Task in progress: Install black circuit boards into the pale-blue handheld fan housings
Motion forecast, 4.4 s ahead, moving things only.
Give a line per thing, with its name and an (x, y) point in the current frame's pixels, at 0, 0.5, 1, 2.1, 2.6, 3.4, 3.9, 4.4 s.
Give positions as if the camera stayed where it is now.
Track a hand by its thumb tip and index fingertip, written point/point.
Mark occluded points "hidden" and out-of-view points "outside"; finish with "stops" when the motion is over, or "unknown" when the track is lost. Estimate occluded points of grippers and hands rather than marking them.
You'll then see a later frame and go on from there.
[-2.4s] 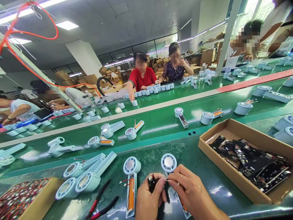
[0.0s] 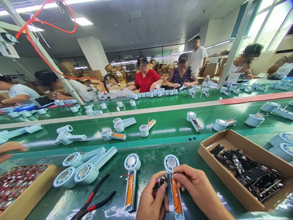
black circuit board: (161, 183) (158, 186) (159, 187) (164, 185) (160, 181) (161, 190) (164, 190) hidden
left hand: (166, 181)/(165, 175) (164, 180)/(165, 178) (167, 180)/(168, 186) (164, 189)/(167, 174) (163, 180)/(163, 171) (165, 187)/(167, 175) (164, 188)/(169, 173) (165, 191)/(168, 173)
right hand: (175, 175)/(172, 178) (170, 178)/(168, 185) (171, 181)/(166, 187) (169, 180)/(169, 190) (182, 189)/(175, 191) (175, 178)/(171, 182) (178, 180)/(171, 185) (175, 181)/(171, 188)

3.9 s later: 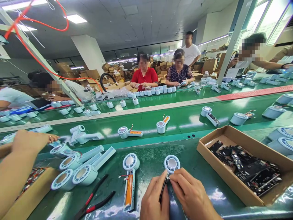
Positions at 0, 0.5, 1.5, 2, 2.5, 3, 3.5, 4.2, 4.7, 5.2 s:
black circuit board: (163, 189) hidden hidden (165, 185) (168, 190) (194, 172) (198, 188) (197, 187) (184, 182) (192, 186)
pale-blue handheld fan housing: (175, 180) (175, 180) (175, 180) (177, 180) (177, 182) (179, 184) stops
left hand: (163, 187)/(168, 171) (164, 190)/(167, 171) (164, 189)/(166, 171) (161, 189)/(161, 168) (171, 195)/(162, 158) (174, 180)/(174, 159) (174, 183)/(175, 162) (173, 180)/(174, 162) stops
right hand: (176, 179)/(170, 184) (174, 180)/(170, 186) (173, 178)/(171, 186) (176, 179)/(165, 173) (174, 184)/(161, 176) (191, 175)/(191, 171) (201, 190)/(203, 194) (196, 189)/(189, 179) (194, 186)/(180, 176) (191, 191)/(189, 190)

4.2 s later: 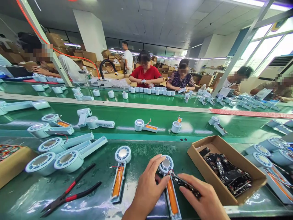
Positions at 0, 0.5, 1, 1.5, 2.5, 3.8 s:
black circuit board: (185, 185) (176, 178) (181, 183) (180, 185) (175, 186) (183, 200)
pale-blue handheld fan housing: (169, 183) (170, 182) (167, 182) (168, 181) (169, 178) (176, 184)
left hand: (164, 177)/(167, 160) (164, 176)/(167, 159) (164, 176)/(165, 159) (163, 177)/(165, 160) (164, 176)/(161, 156) (169, 180)/(164, 159)
right hand: (184, 187)/(179, 178) (184, 183)/(173, 173) (180, 188)/(177, 187) (174, 188)/(171, 186) (176, 189)/(173, 176) (179, 194)/(174, 195)

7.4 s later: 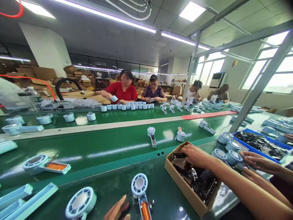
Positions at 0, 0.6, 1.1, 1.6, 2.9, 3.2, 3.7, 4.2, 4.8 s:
black circuit board: hidden hidden (131, 219) (124, 207) (129, 214) (128, 217) (130, 219) outside (128, 213)
right hand: (185, 156)/(183, 155) outside/(153, 214) (148, 202)/(143, 208) (143, 202)/(139, 212) (142, 204)/(137, 211) (142, 205)/(136, 211) (143, 206)/(137, 214) (142, 205)/(139, 217) (150, 206)/(143, 201)

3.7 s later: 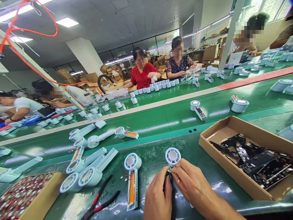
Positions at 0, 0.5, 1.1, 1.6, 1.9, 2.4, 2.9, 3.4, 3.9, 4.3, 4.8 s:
left hand: (167, 178)/(169, 168) (173, 177)/(173, 168) (168, 173)/(169, 168) (167, 174)/(168, 171) (170, 175)/(171, 179) (170, 174)/(171, 178) (169, 175)/(171, 177) (169, 175)/(171, 179) (168, 176)/(166, 167) (167, 180)/(168, 167) (169, 181)/(170, 167)
right hand: (177, 174)/(172, 178) (176, 172)/(174, 181) (184, 175)/(176, 170) (175, 171)/(173, 177) (177, 176)/(174, 182) (173, 172)/(173, 181) (174, 173)/(174, 180) (174, 175)/(170, 180) (174, 171)/(173, 177) (174, 171)/(173, 179) (173, 176)/(174, 185)

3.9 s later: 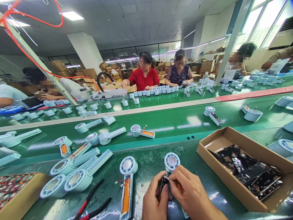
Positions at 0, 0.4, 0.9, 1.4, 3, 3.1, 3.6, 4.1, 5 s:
black circuit board: (162, 187) (162, 189) (165, 190) (163, 181) hidden hidden (167, 188) (179, 183) (200, 175)
left hand: (167, 184)/(164, 174) (164, 188)/(166, 174) (167, 189)/(169, 174) (169, 181)/(166, 170) (166, 190)/(170, 171) (166, 191)/(169, 172) (167, 187)/(171, 172) (169, 192)/(176, 173) (180, 176)/(177, 160)
right hand: (173, 178)/(172, 185) (174, 178)/(172, 187) (172, 183)/(172, 194) (188, 184)/(179, 183) (176, 179)/(173, 186) (176, 178)/(173, 186) (176, 177)/(176, 185) (176, 176)/(177, 189) (191, 174)/(197, 173)

